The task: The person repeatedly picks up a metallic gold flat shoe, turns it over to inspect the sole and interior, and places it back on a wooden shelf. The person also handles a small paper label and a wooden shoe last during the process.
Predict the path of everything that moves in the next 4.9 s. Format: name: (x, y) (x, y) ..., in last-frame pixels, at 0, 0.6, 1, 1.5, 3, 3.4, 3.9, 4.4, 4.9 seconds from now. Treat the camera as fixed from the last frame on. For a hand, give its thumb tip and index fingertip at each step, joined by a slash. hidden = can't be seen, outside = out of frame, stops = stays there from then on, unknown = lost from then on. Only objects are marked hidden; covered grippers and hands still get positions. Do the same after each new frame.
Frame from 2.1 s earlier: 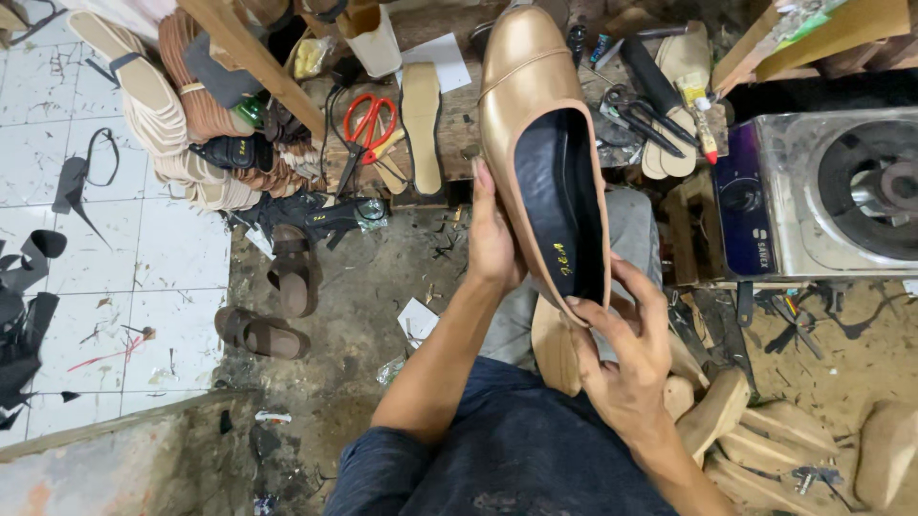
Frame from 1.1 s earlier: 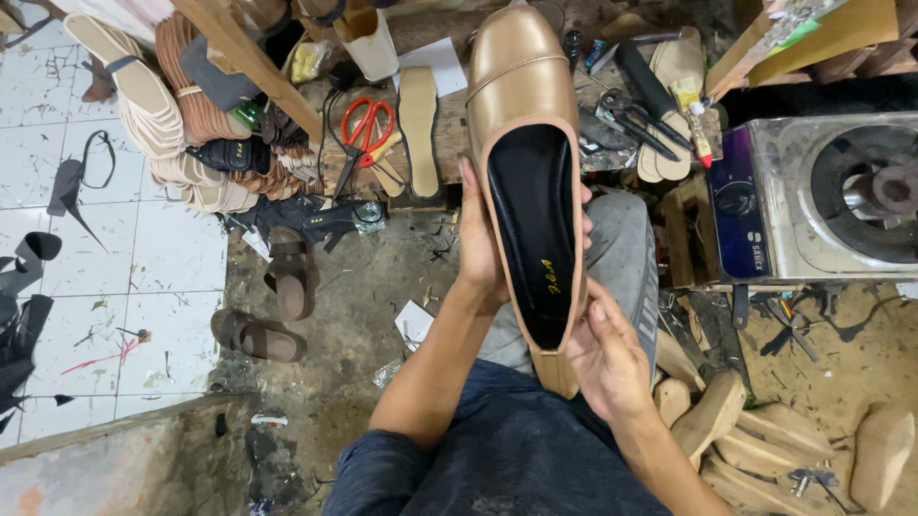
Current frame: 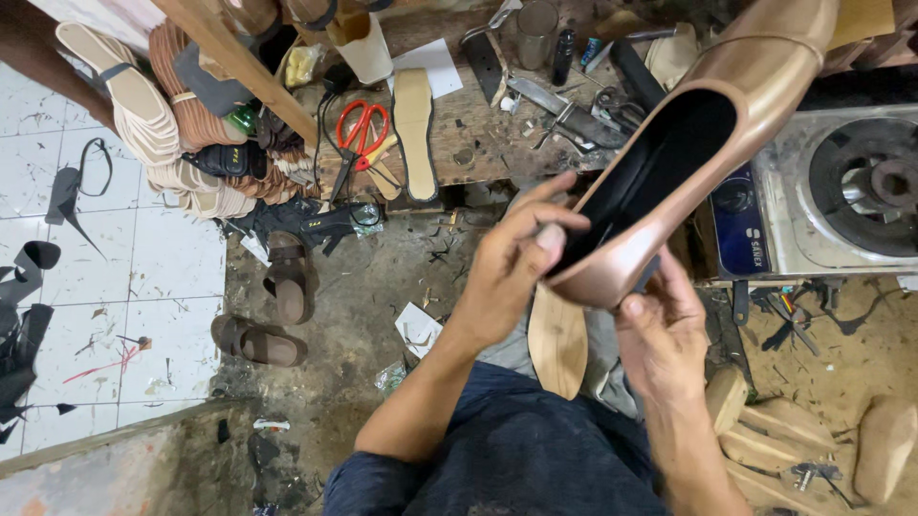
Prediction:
metallic gold flat shoe: (691, 155) (698, 149) (680, 153) (597, 190) (574, 205) (569, 206) (559, 167) (551, 217) (564, 219)
left hand: (558, 236)/(579, 221) (578, 247)/(580, 244) (576, 249)/(580, 242) (555, 208)/(573, 176) (531, 222)/(579, 201) (524, 219)/(573, 200) (508, 221)/(543, 182) (474, 161)/(551, 153) (565, 220)/(515, 121)
right hand: (629, 304)/(652, 244) (635, 279)/(671, 228) (636, 279)/(670, 230) (644, 297)/(616, 275) (618, 227)/(617, 174) (608, 223)/(604, 169) (613, 281)/(622, 208) (610, 339)/(596, 270) (597, 326)/(607, 282)

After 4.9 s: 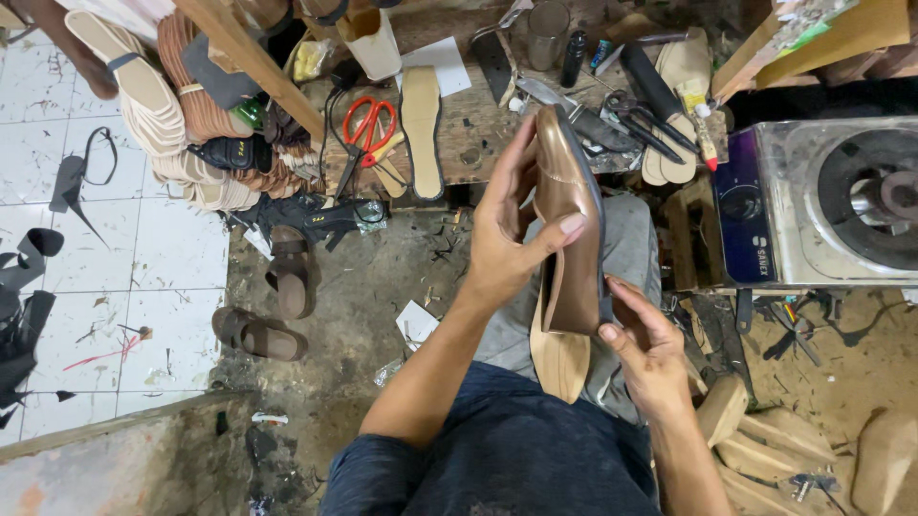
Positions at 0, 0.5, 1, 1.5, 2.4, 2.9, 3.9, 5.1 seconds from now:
metallic gold flat shoe: (571, 222) (570, 223) (684, 118) outside outside stops
wooden shoe last: (559, 355) (559, 355) (559, 355) (559, 355) (560, 284) (571, 286) (645, 313) hidden
left hand: (574, 223)/(527, 122) (566, 226)/(530, 131) (622, 302)/(611, 245) outside (553, 221)/(574, 227) (571, 238)/(594, 240) (570, 269)/(570, 258) (503, 247)/(490, 220)
right hand: (602, 331)/(613, 287) (596, 335)/(612, 291) (640, 281)/(659, 231) (555, 281)/(557, 248) (533, 342)/(562, 267) (539, 341)/(572, 276) (638, 353)/(681, 307) (640, 283)/(652, 261)

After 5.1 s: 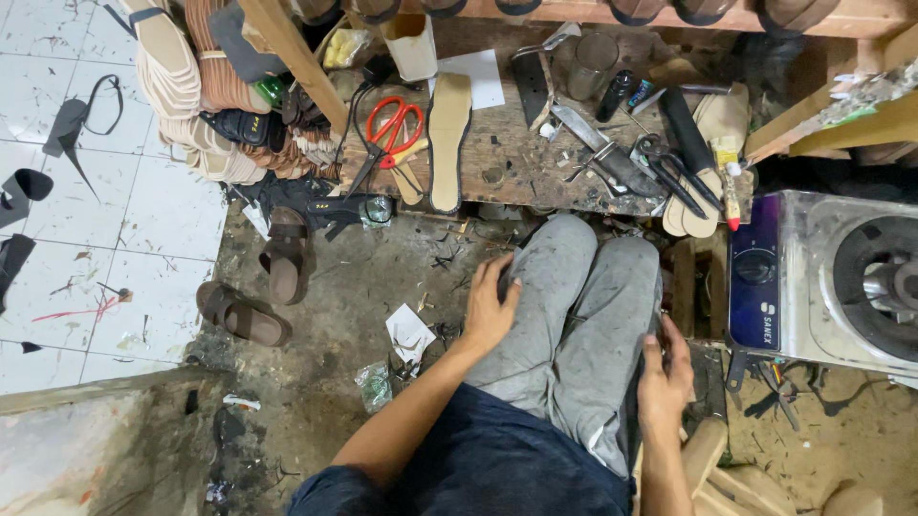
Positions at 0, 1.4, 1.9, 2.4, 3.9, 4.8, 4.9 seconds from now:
tan insole with dark edge: (448, 140) (436, 192) (456, 149) (455, 169) stops
white sheet of sticker labels: (409, 333) (409, 333) (409, 333) (409, 333) (400, 329) (385, 292) (385, 319)
left hand: (519, 281)/(510, 251) (421, 263)/(421, 260) (433, 215)/(434, 209) (539, 326)/(547, 309) (378, 344)/(365, 332) (308, 282)/(306, 287) (297, 282)/(302, 301)
right hand: (652, 340)/(667, 319) (457, 93)/(456, 40) (529, 149)/(533, 133) (579, 320)/(579, 310) (606, 370)/(608, 364) (534, 314)/(538, 298) (462, 330)/(460, 310)

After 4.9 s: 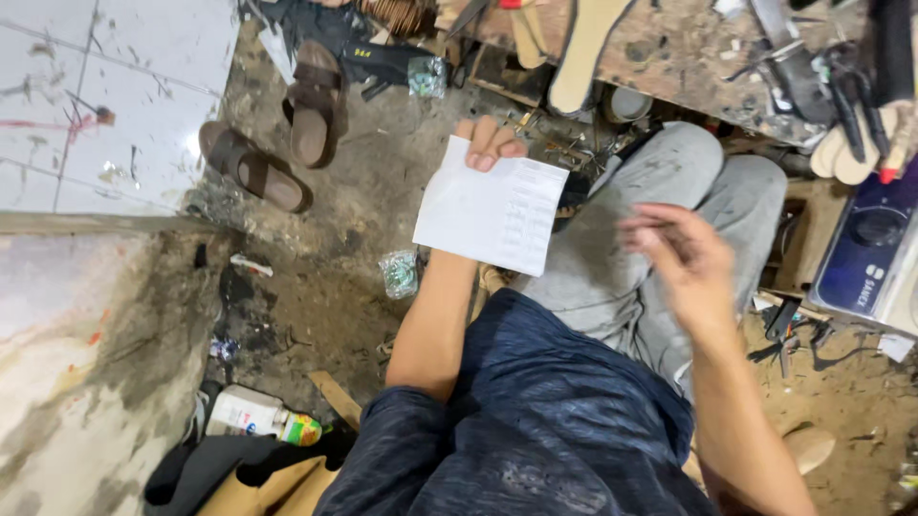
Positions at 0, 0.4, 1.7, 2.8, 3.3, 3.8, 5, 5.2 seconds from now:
white sheet of sticker labels: (489, 206) (621, 167) (730, 122) (725, 88) outside outside stops
left hand: (462, 134)/(455, 161) (651, 151)/(680, 150) (762, 149)/(767, 153) (732, 110)/(740, 116) outside outside (834, 215)/(886, 212) (842, 222)/(891, 212)
right hand: (643, 239)/(641, 214) (730, 217)/(717, 202) (845, 209)/(874, 195) (832, 213)/outside (852, 240)/outside (850, 266)/outside outside outside

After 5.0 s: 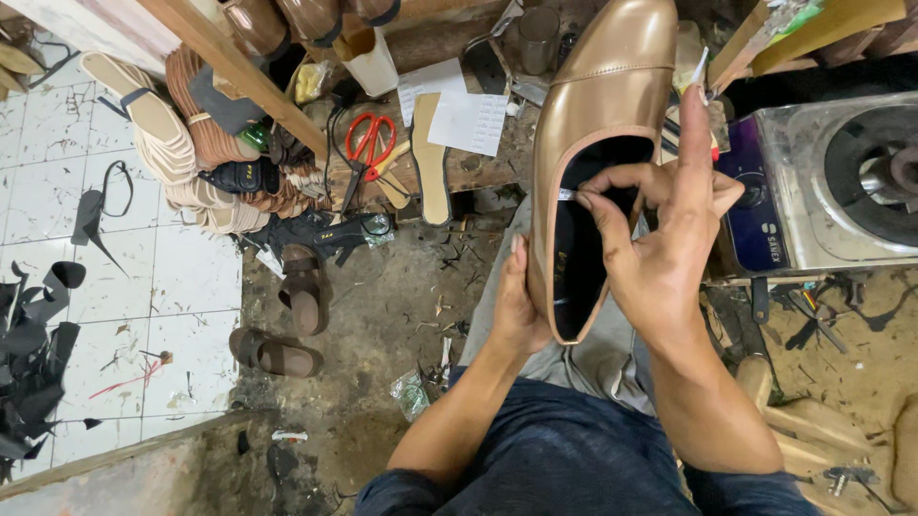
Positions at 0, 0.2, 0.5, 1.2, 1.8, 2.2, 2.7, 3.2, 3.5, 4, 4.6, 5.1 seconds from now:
metallic gold flat shoe: (595, 158) (595, 158) (587, 155) (452, 4) (451, 7) (451, 7) (451, 7) (451, 7) (451, 7) (451, 7) outside outside
metallic gold flat shoe: (373, 10) (373, 10) (373, 10) (373, 10) outside outside (560, 132) (584, 152) (582, 155) (499, 58) outside outside
left hand: (512, 246)/(557, 226) (513, 250)/(555, 226) (511, 247)/(550, 225) (424, 73)/(474, 46) outside (378, 34)/(385, 27) (579, 293)/(532, 200) (591, 319)/(545, 217) (590, 318)/(542, 216) (500, 203)/(484, 135) outside (441, 103)/(427, 87)
right hand: (589, 199)/(699, 107) (589, 198)/(693, 108) (576, 191)/(677, 99) (582, 163)/(658, 93) (580, 209)/(616, 155) (597, 224)/(629, 176) (587, 207)/(597, 190) (593, 199)/(600, 185) (586, 196)/(596, 176) (511, 252)/(526, 175) (458, 11)/outside (485, 77)/(486, 58)

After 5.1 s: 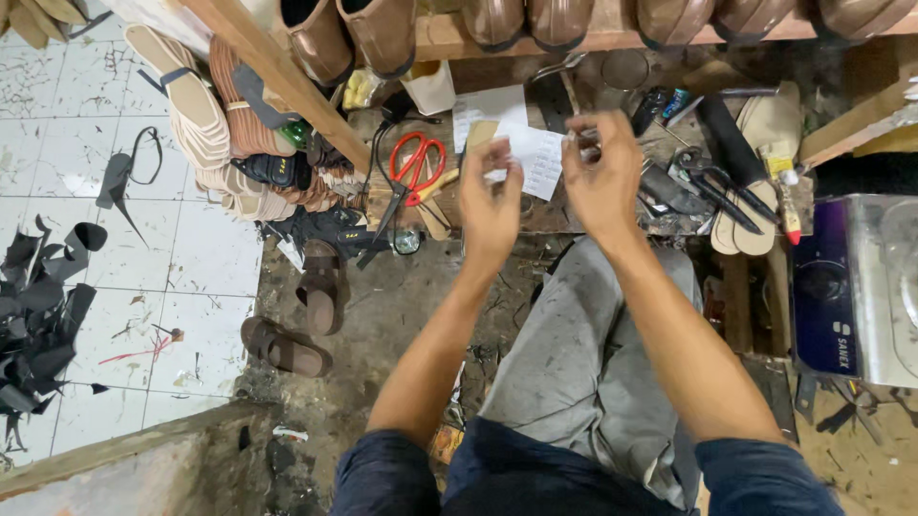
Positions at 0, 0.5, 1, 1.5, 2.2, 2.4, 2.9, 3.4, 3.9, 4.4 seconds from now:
white sheet of sticker labels: (531, 159) (531, 159) (511, 146) (531, 129) (544, 224) (544, 246) (564, 302) (568, 305) (548, 227) (530, 157)
left hand: (515, 168)/(502, 146) (521, 206)/(512, 185) (514, 192)/(513, 170) (528, 138)/(500, 129) (536, 248)/(544, 227) (534, 278)/(535, 252) (564, 334)/(575, 332) (565, 322)/(576, 321) (537, 232)/(542, 222) (439, 152)/(384, 121)
right hand: (570, 147)/(577, 128) (545, 164)/(557, 153) (520, 163)/(536, 144) (534, 163)/(546, 136) (586, 239)/(612, 194) (622, 301)/(654, 265) (635, 371)/(652, 361) (629, 371)/(663, 364) (607, 339)/(641, 317) (658, 341)/(714, 307)

